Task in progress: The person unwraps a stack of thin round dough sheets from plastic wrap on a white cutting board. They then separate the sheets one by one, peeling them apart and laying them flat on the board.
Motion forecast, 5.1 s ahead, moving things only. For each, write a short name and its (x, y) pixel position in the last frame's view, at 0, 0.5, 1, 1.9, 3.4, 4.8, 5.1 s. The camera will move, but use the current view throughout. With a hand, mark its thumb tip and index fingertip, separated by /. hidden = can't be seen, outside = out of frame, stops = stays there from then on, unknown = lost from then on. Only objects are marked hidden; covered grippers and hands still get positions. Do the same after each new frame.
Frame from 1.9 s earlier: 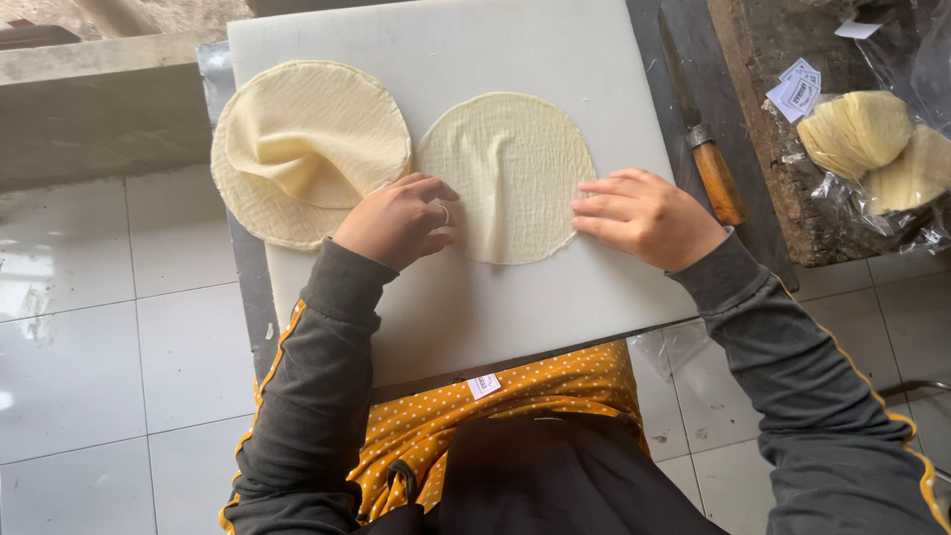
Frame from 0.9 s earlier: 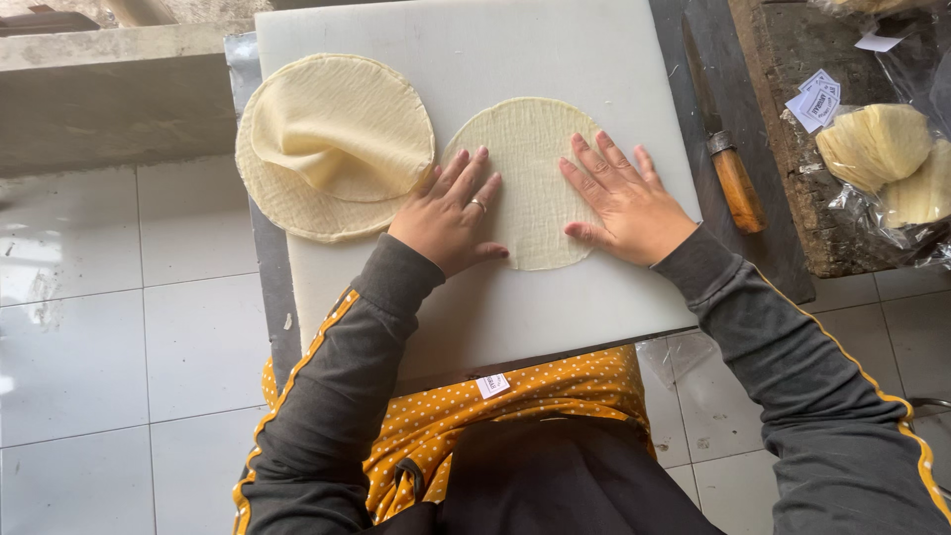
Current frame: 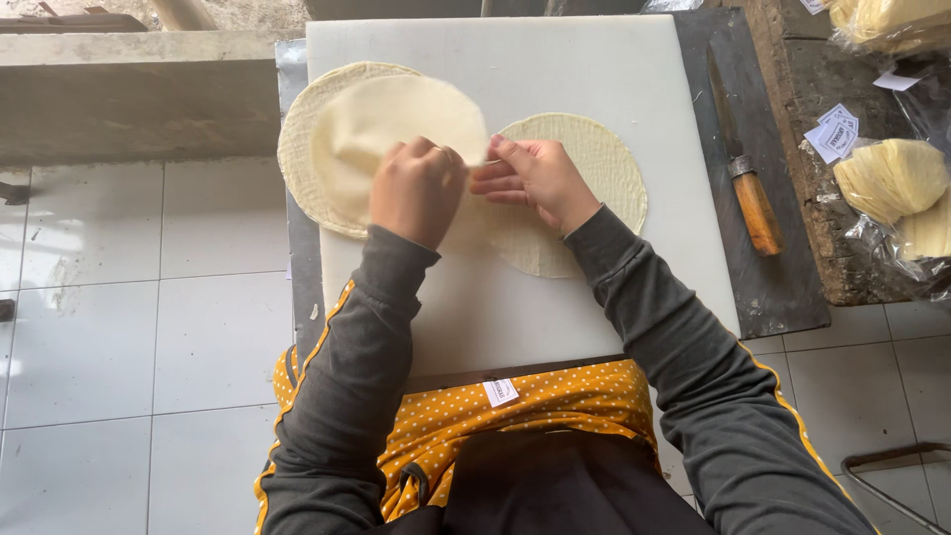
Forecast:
left hand: (458, 164)/(456, 167) (487, 172)/(463, 163) (475, 169)/(463, 171) (467, 170)/(463, 171) (464, 165)/(462, 170) (459, 164)/(446, 153) (449, 159)/(441, 154)
right hand: (501, 139)/(489, 161) (493, 156)/(482, 155) (484, 161)/(475, 164) (482, 162)/(474, 167) (483, 164)/(478, 163) (484, 165)/(477, 156) (488, 165)/(472, 148)

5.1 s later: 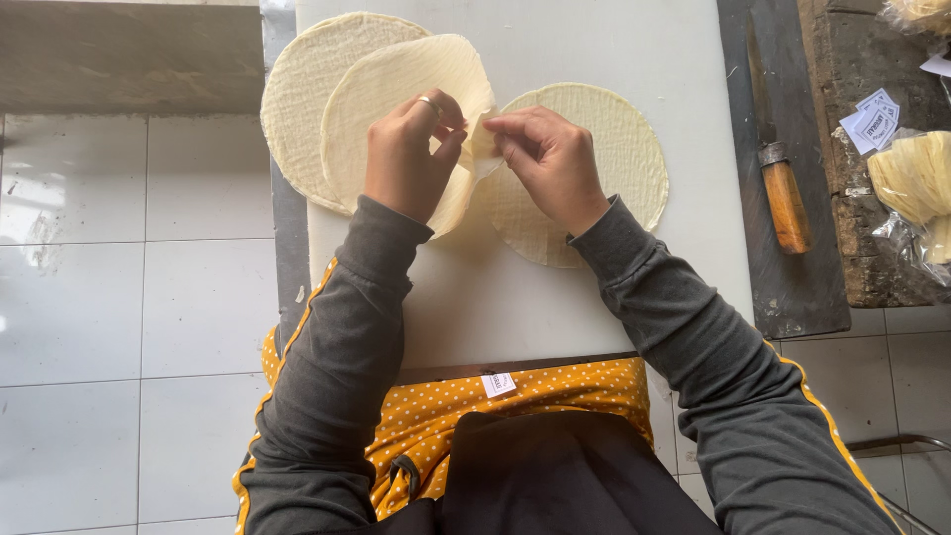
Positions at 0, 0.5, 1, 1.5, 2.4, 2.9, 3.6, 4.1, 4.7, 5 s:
thin round dough sheet: (407, 137) (408, 130) (410, 128) (414, 140) (429, 150) (433, 151) (436, 151) (438, 151) (441, 155) (451, 161)
thin round dough sheet: (404, 137) (405, 130) (407, 128) (408, 140) (414, 150) (415, 151) (415, 151) (418, 151) (419, 154) (423, 161)
left hand: (460, 133)/(452, 127) (482, 136)/(462, 137) (471, 117)/(464, 119) (478, 127)/(468, 139) (489, 139)/(480, 137) (471, 130)/(463, 117) (471, 125)/(454, 125) (484, 123)/(480, 119) (475, 124)/(461, 112) (492, 127)/(486, 123)
right hand: (503, 141)/(487, 122) (493, 144)/(488, 130) (494, 134)/(510, 107) (499, 128)/(502, 128) (491, 146)/(499, 123) (502, 128)/(504, 133) (502, 128)/(505, 130) (502, 128)/(502, 121) (508, 124)/(504, 124) (501, 129)/(502, 129)

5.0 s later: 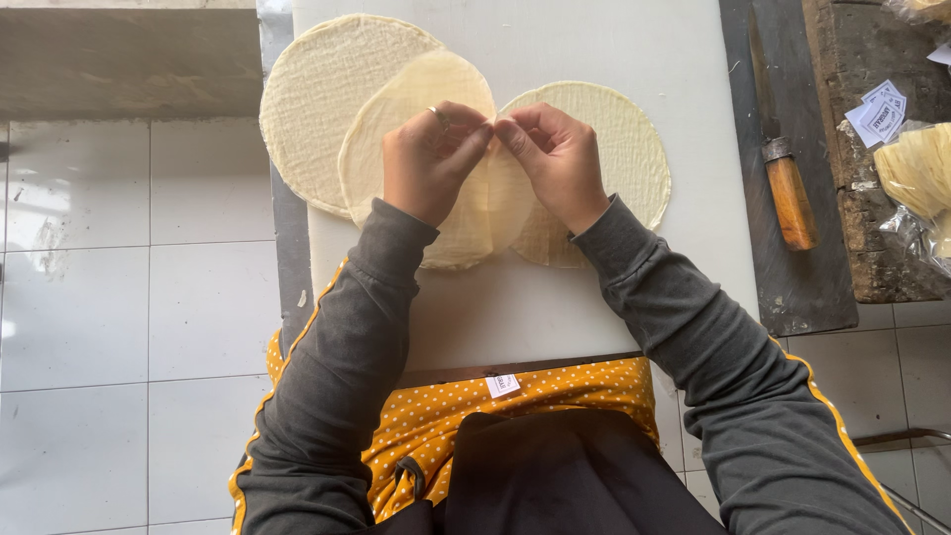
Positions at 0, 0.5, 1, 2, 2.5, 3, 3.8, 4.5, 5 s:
thin round dough sheet: (449, 162) (456, 166) (458, 167) (469, 174) (489, 174) (486, 179) (489, 187) (506, 196) (504, 177)
thin round dough sheet: (421, 162) (424, 165) (427, 167) (429, 173) (432, 177) (439, 182) (440, 192) (453, 199) (457, 185)
left hand: (490, 127)/(483, 123) (471, 125)/(458, 117) (496, 132)/(473, 123) (482, 128)/(470, 122) (472, 133)/(462, 124) (465, 124)/(451, 123) (473, 113)/(460, 111) (489, 124)/(473, 110) (445, 99)/(433, 103)
right hand: (499, 128)/(500, 129) (506, 124)/(507, 136) (492, 138)/(497, 124) (497, 131)/(498, 136) (509, 124)/(503, 127) (511, 122)/(503, 128) (505, 124)/(502, 137) (499, 130)/(499, 136) (520, 108)/(519, 126)

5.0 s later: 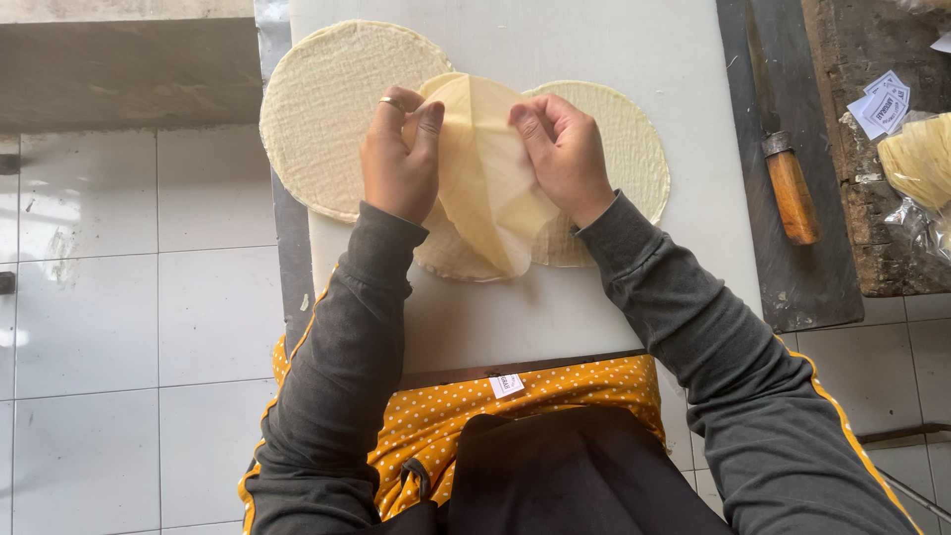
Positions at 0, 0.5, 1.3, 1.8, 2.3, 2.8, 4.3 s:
thin round dough sheet: (499, 178) (506, 196) (505, 194) (502, 200) (512, 182) (519, 208) (506, 172)
thin round dough sheet: (453, 187) (458, 209) (460, 205) (462, 215) (458, 190) (465, 221) (456, 209)
left hand: (438, 102)/(426, 106) (470, 120)/(465, 121) (453, 105)/(445, 110) (467, 126)/(456, 117) (445, 116)/(433, 122) (492, 149)/(481, 145) (475, 136)/(465, 130)
right hand: (513, 109)/(513, 126) (506, 127)/(505, 144) (507, 128)/(507, 133) (516, 139)/(506, 147) (516, 120)/(520, 133) (507, 136)/(502, 147) (537, 105)/(534, 116)

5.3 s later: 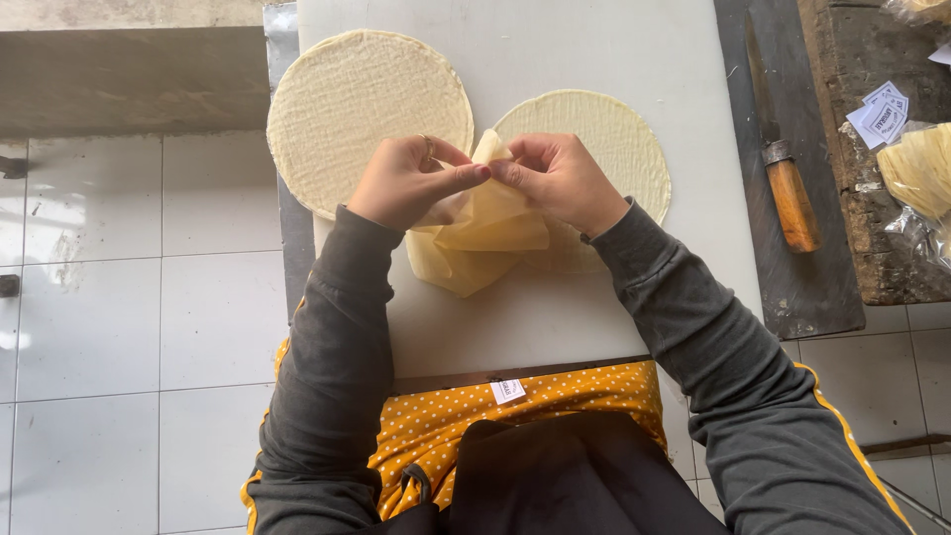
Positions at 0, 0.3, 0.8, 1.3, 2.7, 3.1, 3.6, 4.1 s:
thin round dough sheet: (502, 213) (506, 190) (513, 196) (521, 170) (589, 184) (641, 376) (578, 301) (585, 180)
thin round dough sheet: (455, 235) (454, 220) (459, 219) (454, 193) (427, 208) (413, 239) stops
left hand: (482, 171)/(466, 170) (467, 136)/(460, 146) (479, 142)/(470, 142) (457, 119)/(453, 114) (389, 145)/(371, 156) (560, 367)/(563, 260) (582, 278)/(565, 257) (523, 212)/(522, 209)
right hand: (498, 167)/(493, 174) (520, 137)/(517, 148) (511, 148)/(508, 158) (537, 127)/(525, 144) (618, 124)/(595, 138) (619, 371)/(610, 352) (684, 282)/(683, 269) (632, 241)/(630, 241)

